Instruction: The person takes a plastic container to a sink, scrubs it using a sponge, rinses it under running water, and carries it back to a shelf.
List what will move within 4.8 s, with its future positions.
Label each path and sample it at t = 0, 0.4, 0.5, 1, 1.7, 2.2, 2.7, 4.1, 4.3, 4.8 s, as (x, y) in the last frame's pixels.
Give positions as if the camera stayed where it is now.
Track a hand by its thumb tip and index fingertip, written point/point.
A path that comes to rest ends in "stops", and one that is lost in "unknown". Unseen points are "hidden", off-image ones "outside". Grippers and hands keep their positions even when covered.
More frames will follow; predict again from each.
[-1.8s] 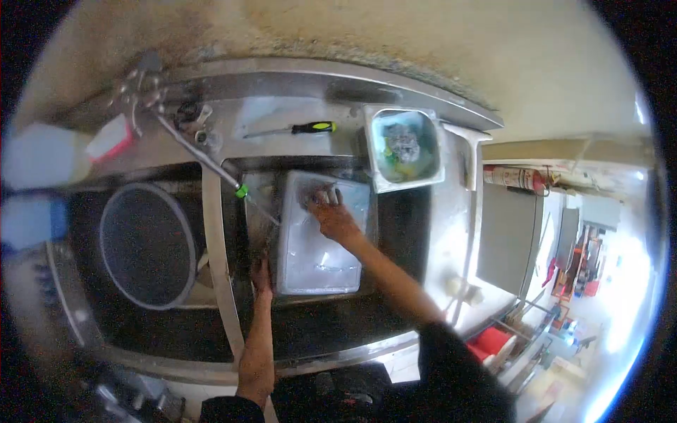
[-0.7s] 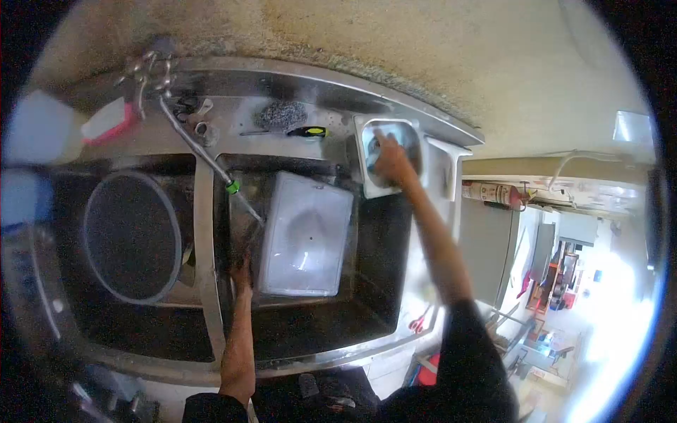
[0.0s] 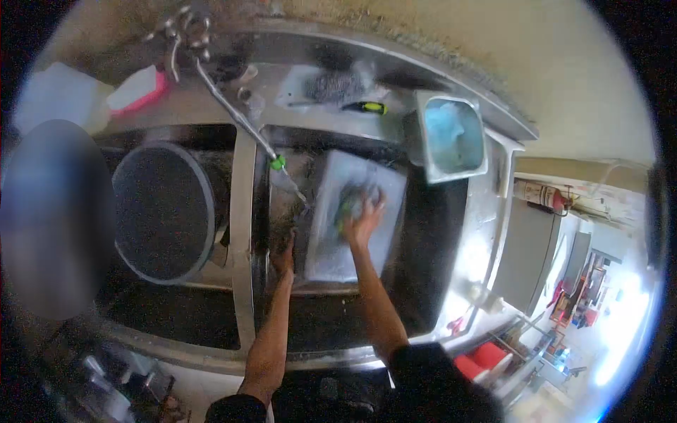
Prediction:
clear plastic container: (351, 220) (345, 219) (342, 219) (350, 219) (369, 238) (382, 229) (386, 240) (336, 244) (332, 248) (329, 252)
yellow sponge: (343, 219) (322, 194) (334, 180) (335, 228) (332, 283) (362, 280) (404, 280) hidden hidden (293, 214)
compact steel wool scrubber: (354, 201) (324, 176) (341, 168) (350, 228) (342, 259) (389, 282) (429, 277) hidden hidden (297, 195)
left hand: (287, 234)/(280, 230) (279, 243)/(272, 244) (283, 242)/(277, 244) (291, 233)/(288, 237) (313, 254)/(311, 248) (313, 239)/(317, 237) (313, 258)/(317, 252) (275, 267)/(278, 269) (277, 277)/(281, 280) (281, 280)/(279, 283)
right hand: (347, 205)/(366, 188) (338, 184)/(344, 164) (344, 187)/(342, 169) (347, 240)/(355, 219) (336, 267)/(334, 248) (388, 273)/(391, 261) (432, 278)/(453, 272) (383, 252)/(378, 254) (380, 199)/(384, 197) (289, 201)/(290, 175)

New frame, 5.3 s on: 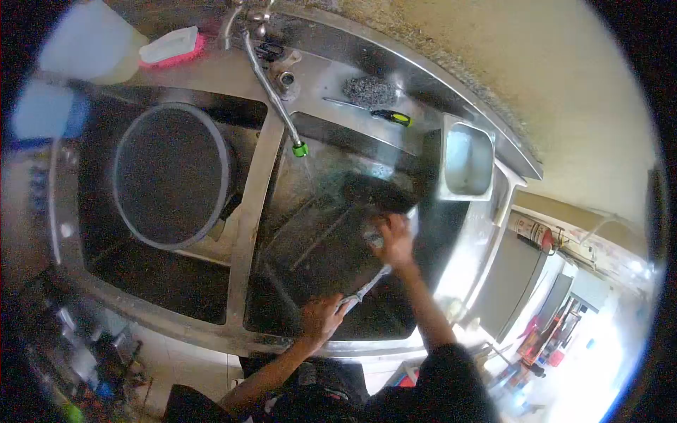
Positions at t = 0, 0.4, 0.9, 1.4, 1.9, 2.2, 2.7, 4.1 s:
clear plastic container: (328, 249) (341, 224) (347, 240) (347, 240) (347, 240) (347, 240) (342, 226) (350, 216)
yellow sponge: (346, 216) (373, 227) (332, 252) (449, 235) (498, 214) (480, 214) (450, 214) hidden
compact steel wool scrubber: (376, 232) (387, 217) (427, 244) (509, 201) hidden hidden hidden (497, 196)
left hand: (350, 302)/(340, 295) (360, 292)/(360, 271) (338, 245)/(339, 246) (454, 249)/(461, 220) (495, 227)/(521, 195) (382, 257)/(385, 238) (306, 213)/(296, 189) (302, 208)/(298, 196)
right hand: (372, 239)/(378, 216) (372, 225)/(382, 209) (437, 250)/(436, 241) (527, 216)/(533, 210) (494, 202)/(501, 180) (444, 149)/(452, 138) (458, 207)/(457, 195) (323, 181)/(332, 171)

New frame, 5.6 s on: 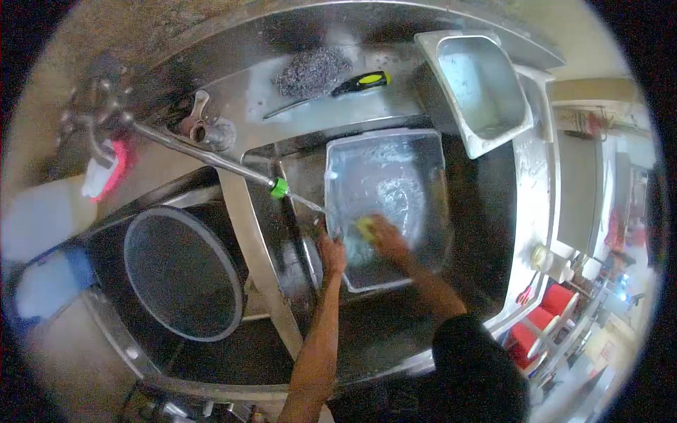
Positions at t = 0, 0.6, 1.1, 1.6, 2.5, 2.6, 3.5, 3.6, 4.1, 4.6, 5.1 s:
clear plastic container: (387, 206) (389, 207) (394, 210) (396, 211) (388, 212) (391, 209) (397, 208) (396, 205) (401, 214) stops
yellow sponge: (367, 228) (381, 204) (376, 243) (370, 277) (352, 249) (351, 234) (364, 194) (359, 177) (328, 183) (335, 196) (363, 177)
left hand: (336, 227)/(324, 220) (337, 225)/(323, 219) (341, 223)/(324, 214) (345, 222)/(328, 212) (325, 227)/(321, 218) (327, 225)/(330, 214) (345, 225)/(335, 217) (334, 209)/(325, 200) (327, 154)/(338, 158) (320, 184)/(317, 188) (342, 181)/(337, 184)
right hand: (370, 233)/(365, 221) (390, 210)/(389, 192) (368, 261)/(373, 251) (371, 286)/(369, 278) (352, 241)/(345, 227) (346, 225)/(344, 212) (360, 208)/(359, 192) (356, 183)/(361, 166) (337, 167)/(332, 163) (351, 181)/(337, 179) (371, 171)/(386, 161)

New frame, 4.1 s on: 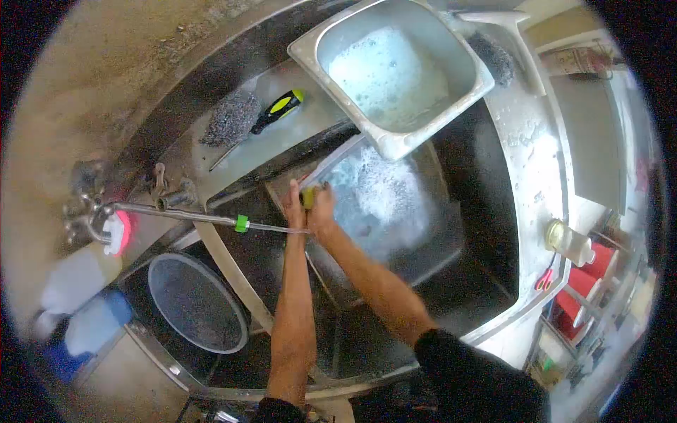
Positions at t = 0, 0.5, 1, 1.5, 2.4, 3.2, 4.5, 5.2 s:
clear plastic container: (381, 217) (384, 218) (382, 218) (387, 229) (390, 229) (382, 221) (377, 211) (386, 216)
yellow sponge: (309, 197) (316, 209) (335, 187) (335, 202) (327, 181) (326, 218) (331, 182) (335, 171)
left hand: (290, 176)/(307, 174) (296, 203)/(297, 205) (313, 196)/(314, 198) (314, 205)/(311, 202) (312, 208)/(314, 208) (305, 207)/(309, 211) (327, 253)/(310, 256) (323, 232)/(308, 224)
right hand: (312, 180)/(310, 176) (327, 192)/(317, 191) (341, 179)/(355, 165) (331, 204)/(337, 196) (325, 180)/(328, 175) (320, 216)/(324, 208) (338, 169)/(346, 164) (342, 158)/(346, 152)

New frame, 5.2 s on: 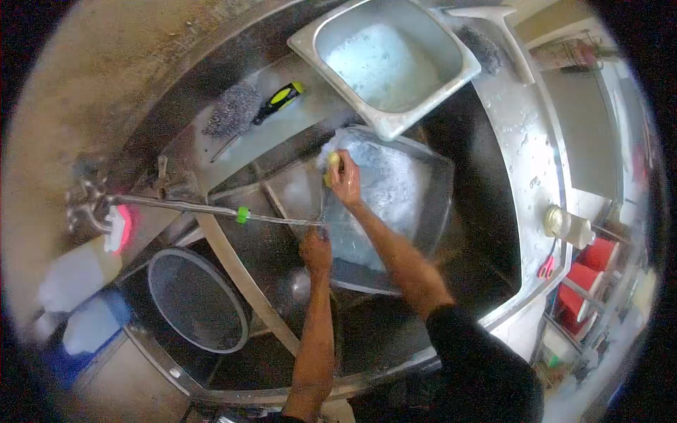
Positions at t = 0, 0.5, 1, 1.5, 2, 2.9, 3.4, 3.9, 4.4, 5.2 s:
clear plastic container: (385, 209) (375, 215) (371, 220) (371, 214) (381, 234) (368, 234) (367, 220) (369, 217) (376, 225) (375, 240)
yellow sponge: (333, 165) (318, 202) (379, 138) (344, 172) (402, 201) (420, 183) (337, 201) (401, 184) (302, 241) (382, 239)
left hand: (323, 227)/(308, 219) (351, 269)/(343, 249) (354, 272)/(343, 258) (418, 283)/(415, 265) (420, 307)/(426, 285) (318, 277)/(324, 267) (307, 272)/(304, 264) (317, 274)/(312, 266) (334, 286)/(326, 280) (340, 307)/(352, 282)
right hand: (340, 152)/(344, 146) (325, 201)/(322, 190) (360, 144)/(365, 139) (358, 174)/(354, 154) (446, 223)/(442, 203) (402, 219)/(426, 185) (358, 212)/(350, 189) (417, 211)/(409, 185) (305, 277)/(285, 264) (442, 275)/(440, 247)

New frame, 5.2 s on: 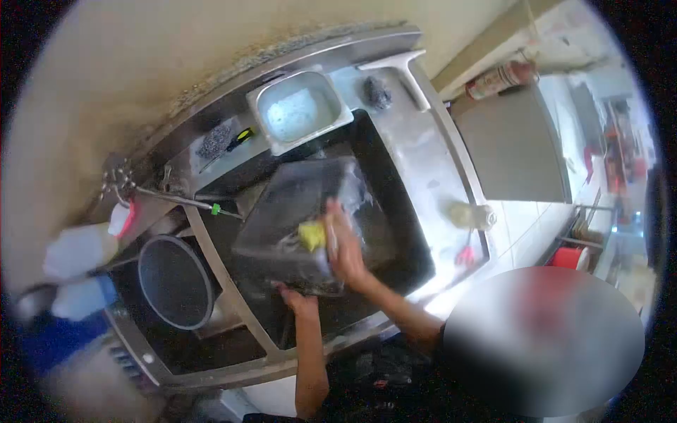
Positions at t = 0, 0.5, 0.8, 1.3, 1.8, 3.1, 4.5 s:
clear plastic container: (299, 227) (298, 233) (292, 246) (291, 252) (267, 261) (298, 237) (294, 221)
yellow sponge: (312, 235) (349, 188) (369, 218) (326, 228) (262, 243) (300, 104) (300, 104)
left hand: (275, 273)/(285, 258) (277, 283)/(284, 271) (267, 291)/(271, 291) (269, 308)/(277, 318) (252, 298)/(266, 305) (256, 207)/(255, 208) (254, 205)/(256, 208)
right hand: (326, 232)/(322, 214) (356, 191)/(355, 190) (356, 198)/(354, 198) (305, 183)/(305, 182) (234, 243)/(230, 239) (248, 215)/(251, 203) (250, 205)/(248, 194)

